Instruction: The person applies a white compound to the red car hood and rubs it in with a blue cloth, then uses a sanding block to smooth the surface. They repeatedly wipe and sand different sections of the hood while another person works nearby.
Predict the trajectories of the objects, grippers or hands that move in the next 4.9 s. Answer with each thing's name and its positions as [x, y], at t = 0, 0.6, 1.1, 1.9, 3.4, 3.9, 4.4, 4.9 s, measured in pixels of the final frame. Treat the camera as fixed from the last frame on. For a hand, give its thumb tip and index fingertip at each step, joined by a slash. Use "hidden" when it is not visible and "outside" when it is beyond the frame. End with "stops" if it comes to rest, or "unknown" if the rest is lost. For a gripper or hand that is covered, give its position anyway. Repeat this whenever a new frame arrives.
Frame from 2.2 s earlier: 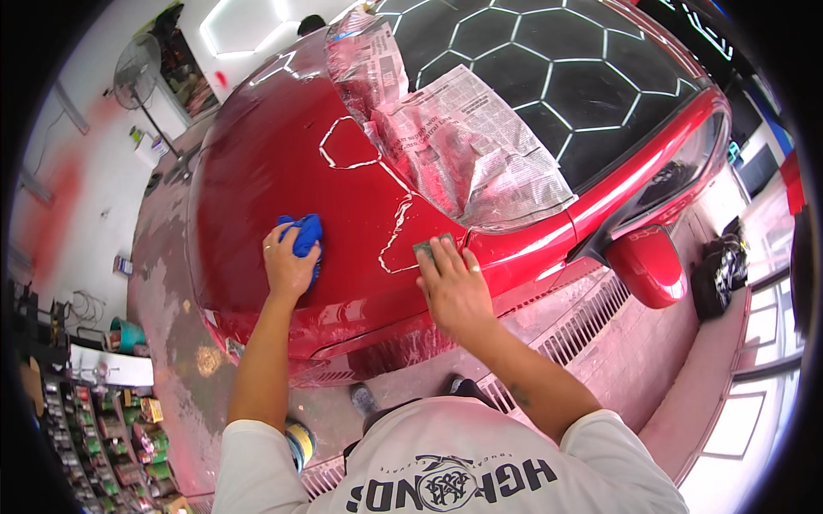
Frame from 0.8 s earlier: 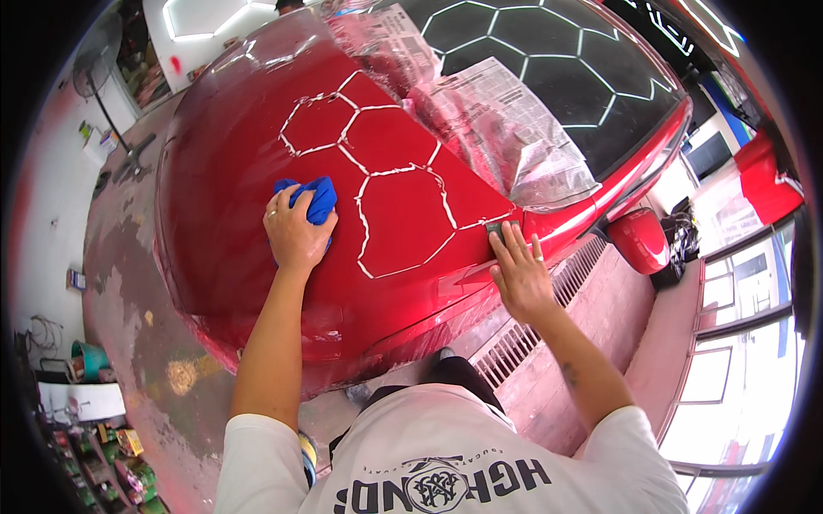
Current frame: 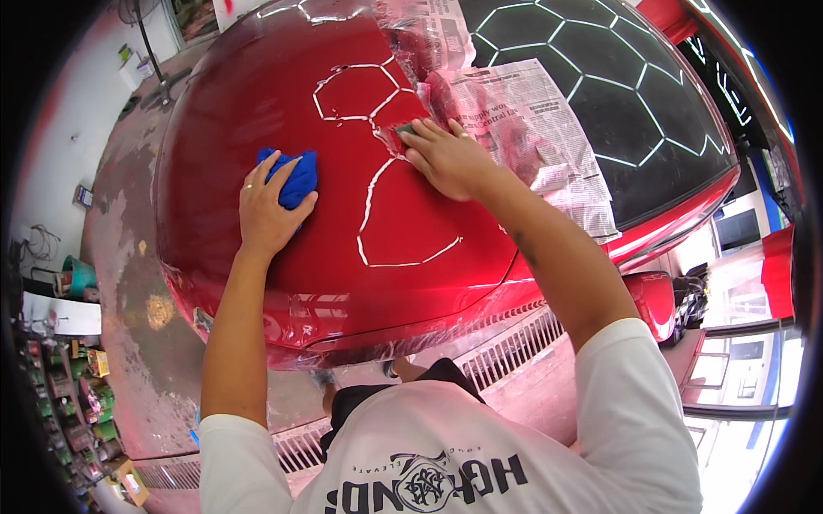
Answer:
blue cloth: [291, 179] [480, 242] [251, 168] [259, 166] [254, 169] [253, 169] [251, 167] [241, 169]
gray-green sanding block: [408, 132] [432, 184] [452, 233] [425, 146] [400, 115] [388, 98] [466, 249] [380, 136]
left hand: [311, 195]/[295, 162] [502, 277]/[507, 254] [267, 165]/[247, 156] [273, 168]/[255, 156] [271, 170]/[254, 159] [272, 169]/[253, 160] [272, 169]/[254, 157] [263, 168]/[246, 158]
right hand: [412, 157]/[406, 133] [538, 217]/[527, 188] [456, 279]/[446, 239] [430, 176]/[424, 147] [407, 141]/[406, 117] [395, 123]/[392, 101] [466, 290]/[455, 249] [393, 173]/[385, 141]

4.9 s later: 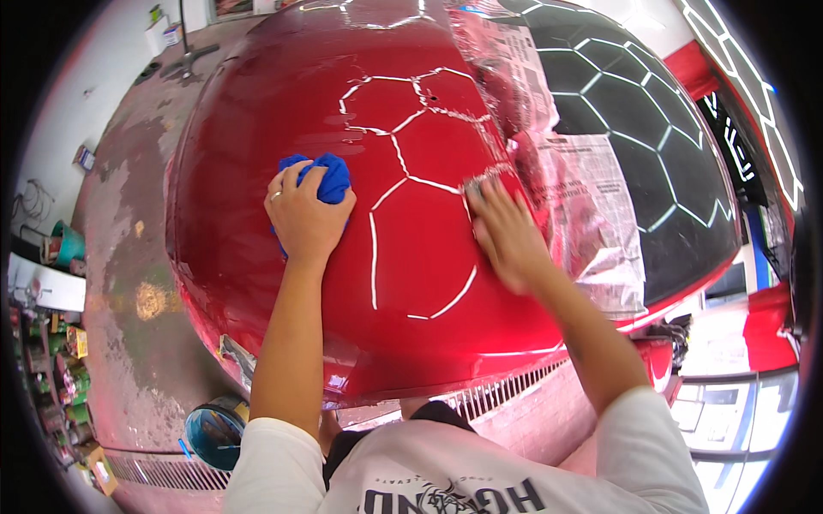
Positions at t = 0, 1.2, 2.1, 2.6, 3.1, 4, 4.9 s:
blue cloth: [318, 182] [339, 183] [334, 183] [328, 183] [332, 181] [324, 185] [343, 186]
gray-green sanding block: [478, 189] [482, 105] [467, 136] [451, 132] [505, 313] [427, 175] [407, 84]
left hand: [344, 188]/[326, 170] [353, 193]/[335, 173] [352, 189]/[334, 170] [358, 191]/[341, 171] [356, 189]/[339, 168] [353, 194]/[336, 173] [366, 197]/[352, 174]
right hand: [486, 232]/[482, 195] [475, 128]/[477, 110] [466, 166]/[467, 141] [462, 166]/[459, 137] [500, 348]/[492, 306] [437, 208]/[429, 175] [406, 104]/[410, 87]

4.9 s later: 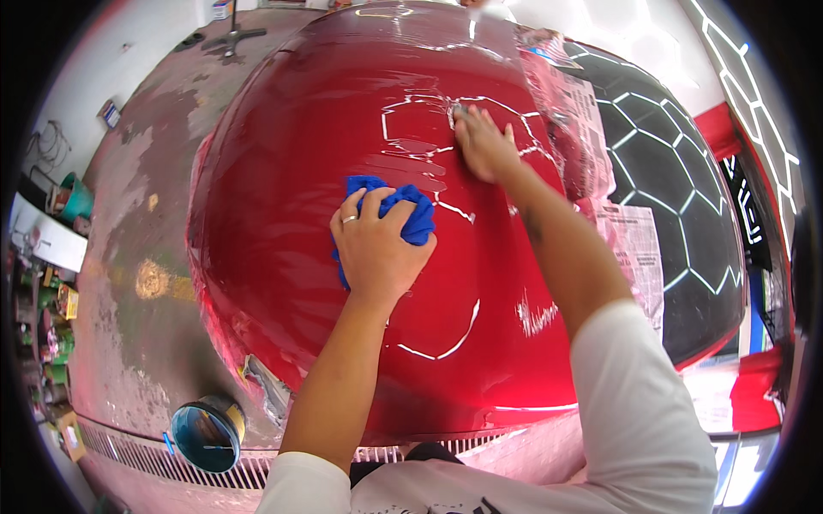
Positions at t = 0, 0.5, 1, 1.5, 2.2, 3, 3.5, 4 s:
blue cloth: [393, 213] [383, 206] [366, 205] [386, 211] [385, 212] [400, 215] [401, 194] [575, 357]
gray-green sanding block: [460, 113] [534, 365] [502, 210] [511, 149] [493, 152] [480, 120] [573, 375] [590, 477]
left hand: [417, 229]/[406, 203] [410, 222]/[397, 195] [396, 218]/[381, 195] [410, 227]/[398, 202] [408, 227]/[396, 200] [414, 233]/[399, 208] [432, 207]/[421, 165] [577, 381]/[584, 369]
right hand: [458, 134]/[460, 116] [525, 400]/[524, 361] [506, 254]/[504, 219] [512, 177]/[511, 155] [496, 183]/[494, 157] [469, 144]/[471, 123] [577, 412]/[571, 376] [600, 485]/[593, 464]

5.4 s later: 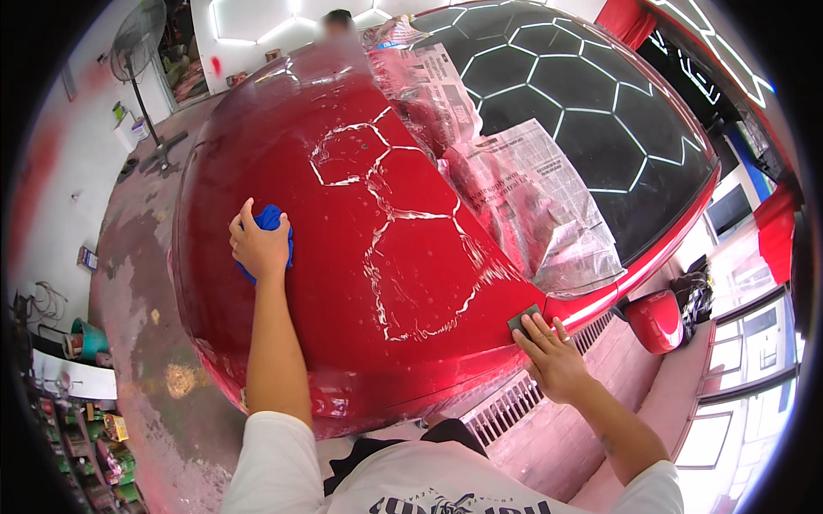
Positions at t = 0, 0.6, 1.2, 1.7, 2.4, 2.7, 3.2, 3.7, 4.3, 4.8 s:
blue cloth: [267, 229] [270, 213] [268, 210] [271, 211] [267, 210] [274, 207] [273, 214] [277, 206] [276, 213] [274, 205]
gray-green sanding block: [525, 321] [365, 108] [414, 178] [402, 156] [397, 166] [498, 301] [357, 85] [476, 314] [353, 87] [465, 303]
left hand: [276, 215]/[258, 209] [288, 206]/[271, 197] [282, 202]/[267, 194] [287, 206]/[273, 196] [283, 204]/[269, 195] [290, 202]/[277, 193] [290, 210]/[278, 200] [288, 202]/[277, 194] [291, 212]/[278, 203] [289, 201]/[276, 193]
right hand: [518, 358]/[510, 325] [362, 120]/[365, 109] [419, 209]/[417, 185] [406, 182]/[405, 161] [405, 195]/[402, 170] [492, 342]/[486, 306] [349, 96]/[354, 89] [466, 353]/[461, 315] [346, 95]/[352, 88] [461, 341]/[454, 304]

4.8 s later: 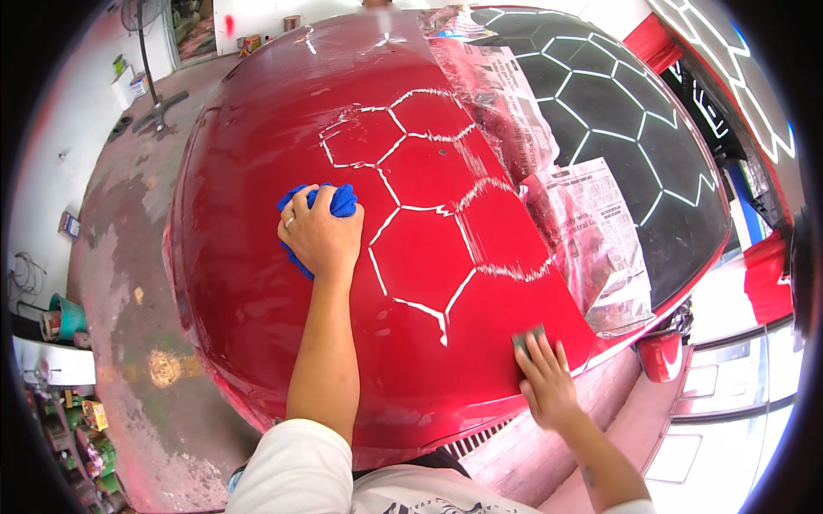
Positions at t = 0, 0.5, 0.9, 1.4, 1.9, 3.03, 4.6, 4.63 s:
blue cloth: [327, 206] [333, 216] [318, 208] [319, 214] [321, 213] [309, 212] [329, 212] [321, 212]
gray-green sanding block: [527, 341] [420, 98] [443, 192] [441, 193] [407, 137] [431, 213] [428, 204] [406, 175]
left hand: [346, 203]/[331, 191] [348, 218]/[336, 203] [337, 209]/[321, 197] [342, 213]/[327, 200] [342, 211]/[328, 199] [331, 210]/[320, 186] [346, 211]/[338, 199] [345, 211]/[337, 199]
right hand: [519, 376]/[517, 340] [412, 110]/[412, 98] [447, 229]/[443, 197] [449, 227]/[439, 195] [410, 159]/[408, 140] [436, 253]/[427, 221] [431, 250]/[422, 217] [410, 210]/[403, 181]

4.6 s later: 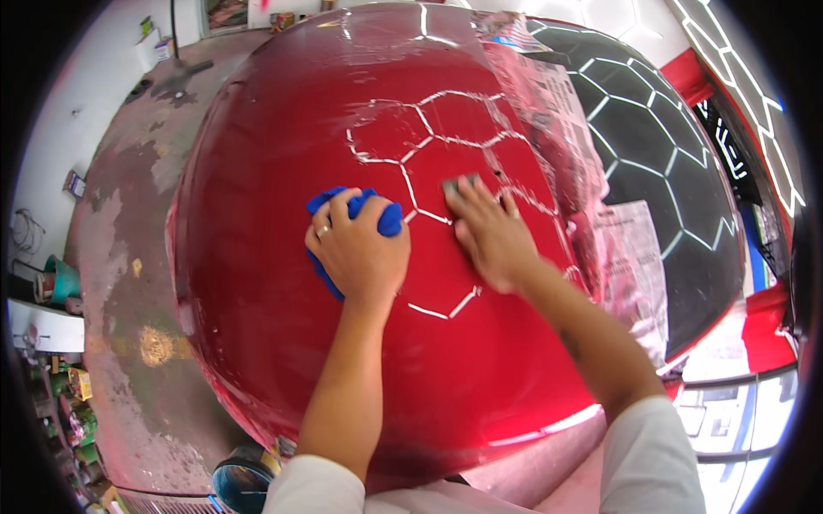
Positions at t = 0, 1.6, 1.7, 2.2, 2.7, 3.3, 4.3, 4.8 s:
blue cloth: [361, 216] [588, 398] [563, 410] [518, 376] [513, 378] [514, 375] [515, 371] [521, 379]
gray-green sanding block: [459, 188] [525, 483] [532, 479] [537, 417] [506, 424] [587, 381] [612, 362] [594, 380]
left hand: [389, 220]/[382, 204] [579, 411]/[590, 407] [554, 422]/[565, 420] [519, 385]/[521, 374] [519, 392]/[521, 380] [514, 383]/[515, 376] [517, 384]/[520, 374] [524, 393]/[527, 383]
right hand: [459, 227]/[454, 193] [522, 490]/[527, 485] [529, 484]/[534, 481] [518, 422]/[542, 418] [501, 423]/[526, 424] [571, 396]/[595, 377] [601, 379]/[618, 355] [568, 396]/[592, 380]

